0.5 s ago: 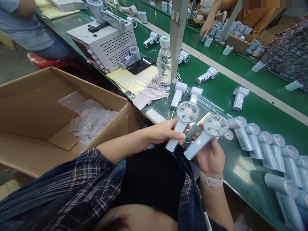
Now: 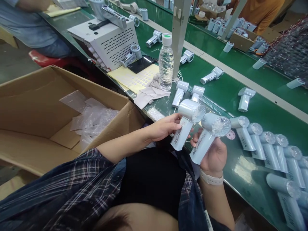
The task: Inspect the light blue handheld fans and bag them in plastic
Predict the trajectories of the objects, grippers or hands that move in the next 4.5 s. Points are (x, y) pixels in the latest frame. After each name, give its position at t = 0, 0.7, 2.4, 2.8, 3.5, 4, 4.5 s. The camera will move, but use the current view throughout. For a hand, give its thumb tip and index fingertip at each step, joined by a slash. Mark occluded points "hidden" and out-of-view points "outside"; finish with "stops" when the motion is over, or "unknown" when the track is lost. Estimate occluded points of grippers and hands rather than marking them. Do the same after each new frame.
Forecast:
light blue handheld fan: (186, 122) (184, 123) (152, 108) (174, 92) (208, 157) (237, 162) (267, 176)
light blue handheld fan: (208, 135) (200, 133) hidden hidden (232, 147) (271, 178) outside
left hand: (184, 128)/(187, 121) (183, 125)/(179, 121) (165, 85)/(161, 75) (171, 93)/(161, 74) (186, 137)/(187, 106) (202, 121)/(204, 112) (194, 116)/(196, 110)
right hand: (218, 136)/(207, 132) (208, 129)/(200, 125) unknown

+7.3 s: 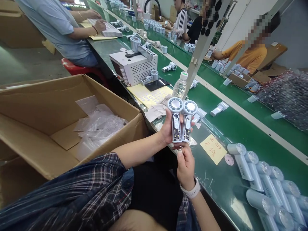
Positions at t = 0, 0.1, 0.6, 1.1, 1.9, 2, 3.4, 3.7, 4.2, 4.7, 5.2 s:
light blue handheld fan: (176, 117) (176, 119) (180, 126) (142, 103) (123, 110) (123, 109) (124, 113) (127, 114) (128, 114) (128, 116) (132, 122)
light blue handheld fan: (188, 119) (189, 120) (193, 123) (154, 102) (135, 111) (135, 109) (137, 111) (139, 112) (140, 113) (144, 115) (153, 125)
clear plastic water bottle: (180, 87) (180, 87) (180, 87) (180, 87) (163, 132) (160, 137) (182, 89) (183, 90) (181, 90) stops
white charging cable: (180, 150) (182, 148) (185, 151) (183, 142) stops
pale grey wiping cloth: (156, 111) (156, 111) (156, 111) (156, 111) (156, 111) (156, 111) (156, 111) (156, 111) (156, 111) (166, 101) (166, 102)
left hand: (169, 110)/(182, 124) (169, 111)/(181, 125) (169, 124)/(184, 133) (134, 100)/(152, 109) (125, 106)/(137, 112) (124, 106)/(137, 111) (130, 111)/(143, 117) (131, 111)/(145, 118) (133, 111)/(145, 117) (126, 114)/(146, 124) (134, 114)/(154, 131)
right hand: (181, 149)/(175, 152) (182, 147)/(176, 152) (186, 147)/(181, 157) (200, 133)/(203, 129) (165, 110)/(162, 116) (161, 115)/(155, 127) (175, 89)/(189, 85) (178, 94)/(191, 86) (176, 96)/(185, 90) (168, 110)/(167, 109) (170, 123)/(167, 122)

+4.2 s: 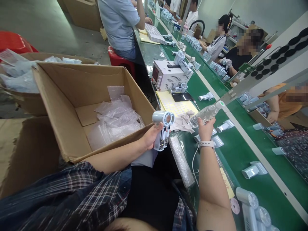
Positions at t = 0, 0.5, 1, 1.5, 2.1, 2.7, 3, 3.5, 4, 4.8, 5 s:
light blue handheld fan: (161, 128) (165, 133) (173, 144) (175, 150) (166, 136) (178, 145) (170, 140) (179, 153) (184, 145) (193, 156) (193, 158)
light blue handheld fan: (168, 128) (175, 134) (186, 151) (188, 158) (180, 142) (189, 149) (182, 143) (191, 156) (192, 148) (209, 180) (209, 183)
light blue handheld fan: (254, 170) (254, 170) (254, 170) (254, 170) (254, 170) (248, 154) (247, 151) (250, 159) (230, 165) (229, 170) (229, 170)
light blue handheld fan: (225, 126) (225, 126) (225, 126) (225, 126) (225, 126) (225, 126) (246, 147) (247, 153) (225, 162) (225, 165) (225, 165)
left hand: (161, 122)/(166, 129) (156, 125)/(168, 138) (166, 129)/(176, 151) (170, 135)/(178, 158) (163, 120)/(171, 141) (175, 133)/(180, 151) (165, 130)/(173, 146) (176, 145)/(184, 157) (184, 140)/(191, 147) (193, 175)/(194, 157) (194, 177)/(193, 162)
right hand: (199, 117)/(209, 114) (186, 126)/(184, 125) (194, 149)/(193, 148) (199, 155)/(198, 158) (223, 132)/(228, 126) (253, 159)/(256, 161) (225, 142)/(230, 145) (227, 148)/(234, 152) (212, 165)/(216, 164) (203, 188)/(199, 177) (202, 190)/(199, 180)

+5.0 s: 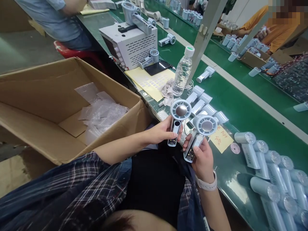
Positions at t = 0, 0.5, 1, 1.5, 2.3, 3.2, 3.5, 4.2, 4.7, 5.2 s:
light blue handheld fan: (178, 120) (177, 122) (178, 123) (176, 122) (175, 121) (177, 129) (179, 126) (182, 130) (177, 142) (174, 130)
light blue handheld fan: (200, 136) (200, 134) (198, 135) (196, 133) (196, 134) (195, 139) (197, 138) (194, 138) (192, 152) (219, 160)
left hand: (180, 135)/(180, 124) (178, 137)/(180, 128) (179, 136)/(180, 129) (177, 130)/(178, 127) (178, 125)/(176, 119) (180, 132)/(180, 130) (177, 127)/(180, 125) (175, 132)/(174, 125) (179, 145)/(179, 136) unknown
right hand: (193, 144)/(191, 137) (193, 143)/(191, 135) (192, 142)/(191, 136) (192, 139)/(190, 135) (203, 134)/(190, 135) (201, 136)/(190, 134) (206, 138)/(195, 133) (199, 134)/(195, 130) (180, 159)/(195, 142) unknown

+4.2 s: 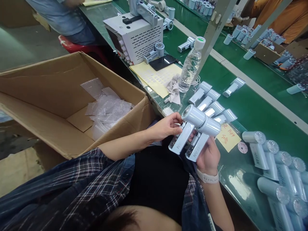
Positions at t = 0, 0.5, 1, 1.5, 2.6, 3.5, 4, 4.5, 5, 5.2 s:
light blue handheld fan: (188, 128) (182, 140) (181, 128) (179, 105) outside hidden hidden hidden hidden hidden
light blue handheld fan: (203, 137) (204, 153) (234, 162) (276, 175) outside hidden hidden hidden hidden hidden
light blue handheld fan: (213, 110) (213, 110) (213, 110) (213, 110) (210, 117) (194, 112) (182, 104) (176, 99) (179, 102) (177, 101)
light blue handheld fan: (234, 87) (234, 87) (234, 87) (234, 87) (234, 87) (248, 89) (198, 100) (189, 94) (194, 95) (192, 98)
white charging cable: hidden hidden (197, 138) (197, 138) (197, 138) (197, 138) (188, 139) (180, 133) (183, 133) (183, 135)
left hand: (184, 131)/(180, 123) (187, 144)/(188, 135) unknown
right hand: (206, 133)/(203, 129) (188, 158)/(205, 142) unknown

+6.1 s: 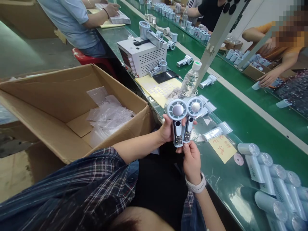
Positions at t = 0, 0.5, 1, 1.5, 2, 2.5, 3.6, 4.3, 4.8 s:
light blue handheld fan: (177, 120) (178, 121) (176, 120) (175, 116) (175, 120) (175, 121) (177, 122) (161, 85) (220, 103)
light blue handheld fan: (192, 117) (193, 117) (192, 118) (190, 114) (190, 116) (190, 117) (189, 116) (158, 97) (164, 91)
white charging cable: (185, 145) (186, 146) (183, 146) (185, 143) (184, 144) (185, 144) (181, 149) (188, 137) (187, 133)
left hand: (164, 114)/(182, 126) (165, 120)/(183, 128) (162, 117)/(181, 128) (161, 109)/(179, 122) (161, 116)/(180, 126) (160, 118)/(180, 128) (164, 120)/(186, 123) (167, 86)/(161, 88) (219, 110)/(212, 104)
right hand: (185, 141)/(182, 149) (188, 142)/(185, 152) (184, 143)/(181, 152) (185, 141)/(182, 151) (185, 142)/(184, 152) (185, 142)/(185, 151) (186, 141)/(182, 143) (208, 146)/(204, 150) (206, 145)/(202, 151)

